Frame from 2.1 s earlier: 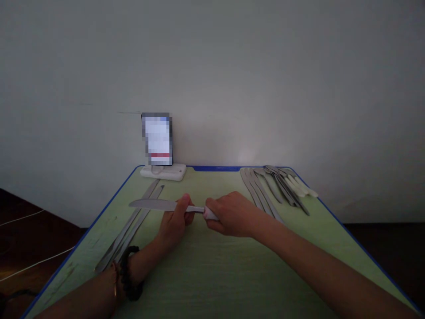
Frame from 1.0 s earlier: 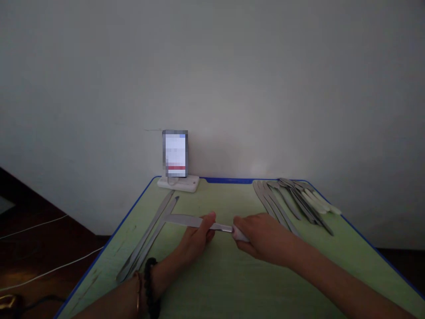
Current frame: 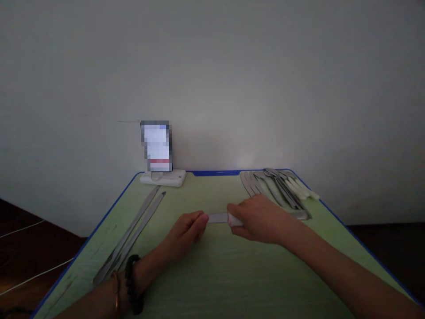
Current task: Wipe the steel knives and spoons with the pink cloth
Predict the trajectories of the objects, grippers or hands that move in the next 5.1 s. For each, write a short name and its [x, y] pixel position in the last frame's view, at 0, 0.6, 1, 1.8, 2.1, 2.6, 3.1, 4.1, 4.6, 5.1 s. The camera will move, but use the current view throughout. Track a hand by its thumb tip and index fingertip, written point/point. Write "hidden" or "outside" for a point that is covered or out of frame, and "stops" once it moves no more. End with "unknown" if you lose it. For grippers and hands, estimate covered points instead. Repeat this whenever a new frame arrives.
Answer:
steel table knife: [252, 217] [247, 217] [249, 222] [238, 200] [240, 205] [236, 208] [213, 215] [214, 224] [208, 209] [197, 210]
pink cloth: [234, 220] [247, 219] [236, 223] [269, 196] [264, 204] [247, 209] [250, 233] [250, 248] [258, 233] [249, 234]
left hand: [207, 216]/[199, 235] [201, 210]/[193, 229] [209, 213]/[200, 231] [197, 200]/[185, 221] [202, 202]/[191, 224] [197, 199]/[188, 219] [206, 214]/[209, 211] [209, 224]/[208, 221] [201, 208]/[199, 207] [203, 211]/[201, 208]
right hand: [232, 227]/[234, 218] [246, 225]/[246, 217] [234, 228]/[236, 219] [261, 204]/[267, 205] [256, 214]/[262, 213] [240, 219]/[245, 217] [228, 228]/[247, 233] [227, 241]/[245, 244] [232, 225]/[252, 231] [228, 230]/[239, 231]

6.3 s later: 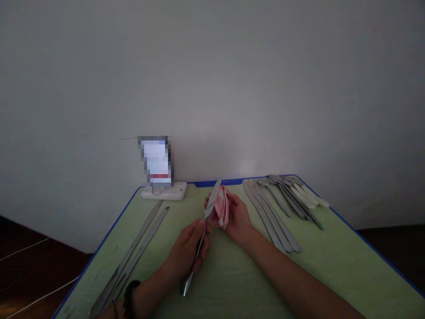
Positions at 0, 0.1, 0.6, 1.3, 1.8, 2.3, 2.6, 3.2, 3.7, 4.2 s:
steel table knife: [204, 230] [204, 232] [200, 228] [205, 232] [204, 233] [204, 236] [205, 235] [206, 224] [209, 222] [213, 223]
pink cloth: [220, 206] [220, 202] [213, 213] [213, 204] [214, 205] [213, 208] [216, 207] [219, 202] [213, 208] [216, 210]
left hand: [207, 218]/[210, 232] [207, 219]/[211, 233] [203, 216]/[205, 231] [207, 220]/[210, 232] [208, 221]/[212, 230] [208, 226]/[212, 233] [211, 226]/[216, 230] [210, 224]/[215, 230] [214, 226]/[211, 240] [212, 225]/[209, 245]
right hand: [223, 190]/[216, 193] [225, 187]/[218, 189] [213, 198]/[207, 196] [223, 188]/[207, 185] [226, 186]/[205, 189] [217, 196]/[205, 191] [214, 195]/[209, 198] [231, 184]/[214, 186] [215, 192]/[210, 201] [221, 188]/[215, 202]

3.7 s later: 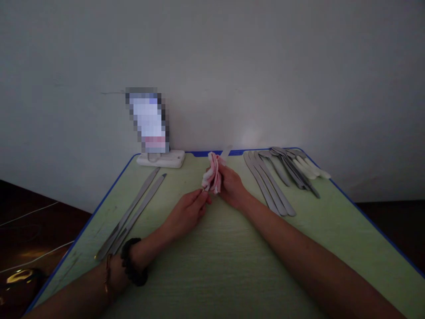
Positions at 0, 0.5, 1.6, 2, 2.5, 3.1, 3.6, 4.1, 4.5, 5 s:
steel table knife: [208, 186] [211, 187] [219, 183] [229, 178] [213, 178] [216, 159] [230, 166] [217, 174] [236, 167] [227, 168]
pink cloth: [212, 174] [215, 175] [227, 163] [242, 150] [208, 175] [209, 167] [235, 146] [211, 169] [247, 139] [238, 150]
left hand: [212, 189]/[209, 202] [211, 189]/[207, 207] [215, 206]/[202, 220] [216, 210]/[201, 225] [213, 201]/[206, 217] [209, 192]/[214, 206] [215, 201]/[204, 224] [215, 199]/[204, 222] [215, 201]/[200, 223] [204, 184]/[196, 210]
right hand: [215, 159]/[210, 167] [222, 153]/[215, 168] [232, 134]/[224, 147] [253, 124]/[236, 143] [212, 149]/[206, 171] [213, 141]/[206, 163] [249, 119]/[230, 146] [218, 147]/[207, 171] [263, 114]/[244, 125] [253, 122]/[235, 140]

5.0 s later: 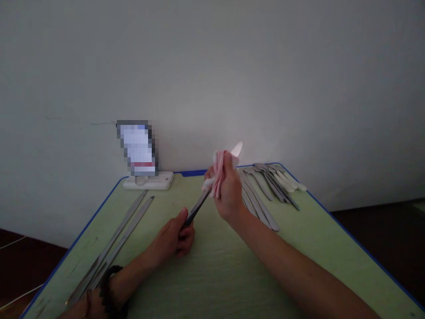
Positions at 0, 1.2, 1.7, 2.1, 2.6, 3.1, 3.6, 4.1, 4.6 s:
steel table knife: [209, 191] [204, 190] [209, 205] [203, 201] [202, 201] [202, 200] [203, 199] [205, 195] [203, 192]
pink cloth: [218, 174] [195, 201] [213, 190] [201, 199] [199, 202] [200, 201] [201, 198] stops
left hand: [189, 207]/[182, 234] [199, 215]/[194, 229] [208, 235]/[197, 250] [206, 225]/[197, 240] [211, 241]/[204, 245] [209, 237]/[205, 243] [194, 226]/[195, 233] [203, 218]/[201, 225] [195, 207]/[191, 205]
right hand: [228, 150]/[214, 165] [200, 180]/[189, 194] [213, 171]/[211, 180] [200, 180]/[196, 192] [196, 183]/[194, 200] [199, 181]/[197, 195] [205, 177]/[198, 193] [204, 178]/[197, 191] [200, 181]/[195, 193]

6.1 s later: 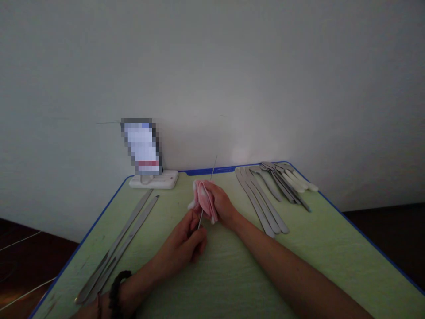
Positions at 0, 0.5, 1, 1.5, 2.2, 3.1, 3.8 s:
steel table knife: [207, 195] [207, 196] [207, 197] [207, 197] [209, 199] [214, 216] [211, 212]
pink cloth: [204, 199] [204, 199] [204, 200] [204, 198] [207, 195] [215, 190] [207, 196]
left hand: [208, 228]/[199, 230] [207, 230]/[204, 227] [205, 231]/[203, 228] [208, 233]/[200, 232] [210, 235]/[198, 236] [212, 266]/[201, 269] [221, 259]/[220, 265]
right hand: [204, 180]/[202, 194] [205, 177]/[201, 195] [205, 177]/[201, 194] [206, 177]/[201, 193] [210, 174]/[200, 185] [214, 173]/[208, 179] [206, 178]/[201, 190]

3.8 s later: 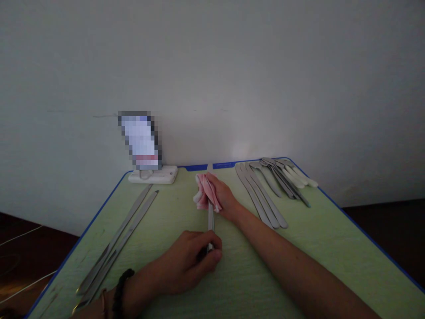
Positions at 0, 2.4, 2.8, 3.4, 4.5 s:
left hand: [221, 253]/[219, 258] [214, 256]/[191, 269] [211, 265]/[193, 277] [217, 254]/[199, 267] [213, 262]/[216, 260]

